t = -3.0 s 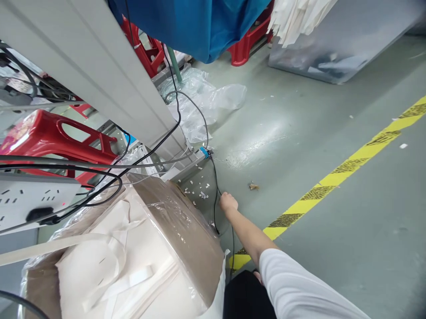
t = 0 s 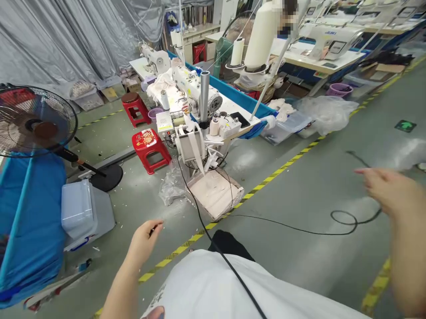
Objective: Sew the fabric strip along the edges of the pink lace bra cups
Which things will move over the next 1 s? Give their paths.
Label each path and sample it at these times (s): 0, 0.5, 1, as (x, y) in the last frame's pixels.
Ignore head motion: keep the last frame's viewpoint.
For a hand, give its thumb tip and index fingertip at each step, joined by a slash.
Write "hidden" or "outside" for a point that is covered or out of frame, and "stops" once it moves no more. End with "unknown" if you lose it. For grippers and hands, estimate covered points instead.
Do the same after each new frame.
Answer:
thin black cable: (313, 231) (225, 190) (178, 168)
left hand: (160, 223)/(163, 222) (119, 202)/(121, 204) (142, 191)/(139, 196)

